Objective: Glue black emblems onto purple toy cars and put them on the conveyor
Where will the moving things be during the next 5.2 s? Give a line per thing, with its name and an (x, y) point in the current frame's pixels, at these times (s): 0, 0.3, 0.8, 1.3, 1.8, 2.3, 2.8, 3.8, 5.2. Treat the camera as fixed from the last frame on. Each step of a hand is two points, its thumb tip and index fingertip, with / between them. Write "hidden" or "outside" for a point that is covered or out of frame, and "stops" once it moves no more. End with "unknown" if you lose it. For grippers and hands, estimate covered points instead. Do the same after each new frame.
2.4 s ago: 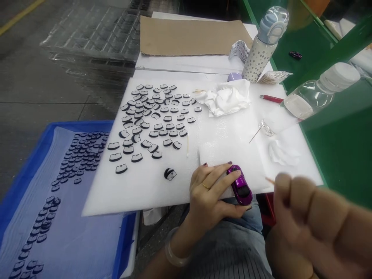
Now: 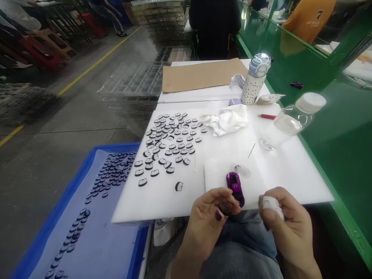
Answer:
small white wipe: (272, 206) (232, 204) (231, 207) (231, 211) (276, 197) (253, 197) (254, 199) (282, 164) (282, 164)
black emblem piece: (226, 208) (225, 211) (224, 211) (222, 211) (221, 210) (237, 195) (236, 192) (236, 192) hidden
left hand: (224, 211)/(231, 197) (228, 213)/(229, 202) (232, 214)/(230, 204) (234, 212)/(232, 204) (229, 212)/(229, 201) (235, 199)/(240, 187) (231, 198)/(235, 185) (206, 248)/(214, 235) unknown
right hand: (259, 206)/(259, 207) (237, 216)/(227, 206) (239, 220)/(229, 211) (240, 224)/(227, 215) (269, 200)/(265, 197) (247, 196)/(244, 197) (247, 195)/(246, 199) (247, 189)/(256, 173) (319, 125)/(323, 121)

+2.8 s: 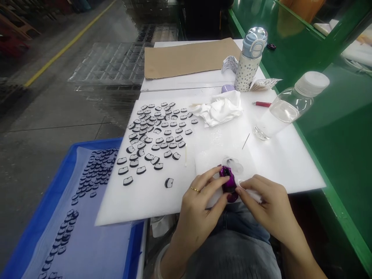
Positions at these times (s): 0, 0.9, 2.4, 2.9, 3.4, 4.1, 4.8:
purple toy car: (297, 59) (297, 59) (297, 59) (354, 69) hidden (223, 194) (230, 193)
glue syringe: (234, 164) (234, 164) (234, 164) (234, 164) (234, 164) (234, 164) (259, 173)
small white wipe: (249, 191) (277, 154) stops
left hand: (225, 193)/(229, 178) (200, 244)/(209, 230) unknown
right hand: (242, 188)/(240, 192) (241, 183)/(251, 165) (315, 112)/(319, 108) (313, 112)/(318, 112) (331, 155)/(332, 151) (231, 166)/(228, 156) (255, 174)/(252, 187)

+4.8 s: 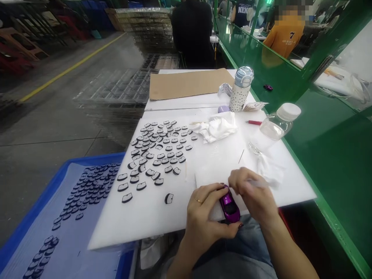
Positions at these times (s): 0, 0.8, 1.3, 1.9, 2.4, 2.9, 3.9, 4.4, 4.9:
purple toy car: (229, 205) (227, 203) (227, 203) (227, 203) (229, 202) (229, 202) (226, 195) stops
glue syringe: (253, 184) (277, 194) (277, 196) (286, 218) (288, 237) (281, 251) (230, 170) stops
small white wipe: (270, 168) (270, 168) (270, 168) (270, 168) (270, 168) (270, 168) (263, 164) (277, 172) (351, 116)
left hand: (238, 217)/(228, 191) (242, 217)/(227, 190) (244, 218)/(227, 189) (241, 214)/(228, 190) (244, 215)/(228, 190) (239, 210)/(228, 191) (232, 222)/(223, 197) (168, 199)/(168, 193) (165, 207)/(169, 202)
right hand: (249, 185)/(248, 198) (316, 183)/(276, 210) (319, 190)/(274, 212) (284, 211)/(273, 226) (276, 220)/(277, 241) (254, 232)/(266, 261) (267, 158)/(269, 161) (286, 162)/(286, 165) (337, 102)/(327, 110)

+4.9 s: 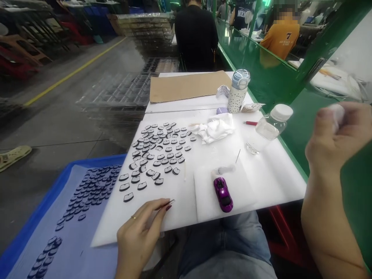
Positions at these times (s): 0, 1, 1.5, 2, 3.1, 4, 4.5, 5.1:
small white wipe: (336, 116) (309, 140) (292, 118) hidden (263, 194) (243, 198) (241, 200) (225, 202)
black emblem piece: (169, 203) (175, 199) (181, 195) (196, 206) (207, 210) (225, 200) (224, 197) hidden
clear plastic bottle with white cap: (269, 129) (292, 133) (272, 138) (275, 136) stops
left hand: (164, 206)/(167, 201) (174, 199)/(173, 199) (184, 198)/(185, 190) (194, 209)/(202, 196) (206, 210)/(210, 201) (223, 203)/(225, 193) (218, 200)/(223, 190) (218, 207)/(222, 189)
right hand: (322, 103)/(315, 111) (318, 124)/(308, 128) (285, 124)/(291, 112) unknown

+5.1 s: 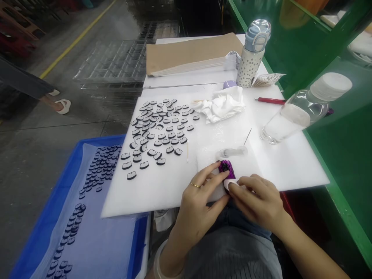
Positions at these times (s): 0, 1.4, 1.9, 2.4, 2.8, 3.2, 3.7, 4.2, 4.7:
purple toy car: (228, 177) (352, 186) (356, 192) (365, 203) outside hidden hidden hidden hidden
purple toy car: (328, 112) (328, 112) (338, 121) (332, 138) (225, 184) stops
glue syringe: (234, 152) (234, 152) (234, 152) (234, 152) (234, 152) (233, 151) (265, 173) (292, 192) (283, 173)
small white wipe: (231, 184) (288, 155) stops
left hand: (223, 190)/(229, 172) (214, 190)/(220, 185) (213, 190)/(219, 184) (228, 194)/(221, 181) (227, 208)/(221, 190) (225, 194)/(225, 167) (237, 199)/(226, 172) stops
right hand: (239, 188)/(232, 185) (348, 181)/(360, 180) (331, 125)/(339, 123) (329, 149)/(328, 140) (239, 175)/(225, 168) (223, 157)/(218, 150) (256, 176)/(260, 193) (264, 182)/(272, 208) (349, 162)/(279, 191)

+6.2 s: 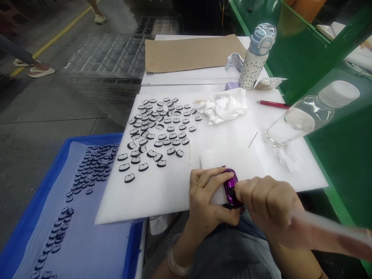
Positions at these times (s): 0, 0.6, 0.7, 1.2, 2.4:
glue syringe: (308, 222) (320, 211) (312, 204) (311, 218) (304, 161)
right hand: (297, 212)/(286, 225) (329, 203)/(295, 217) (314, 217)/(297, 221) (300, 217)/(293, 226) (317, 147)/(271, 180)

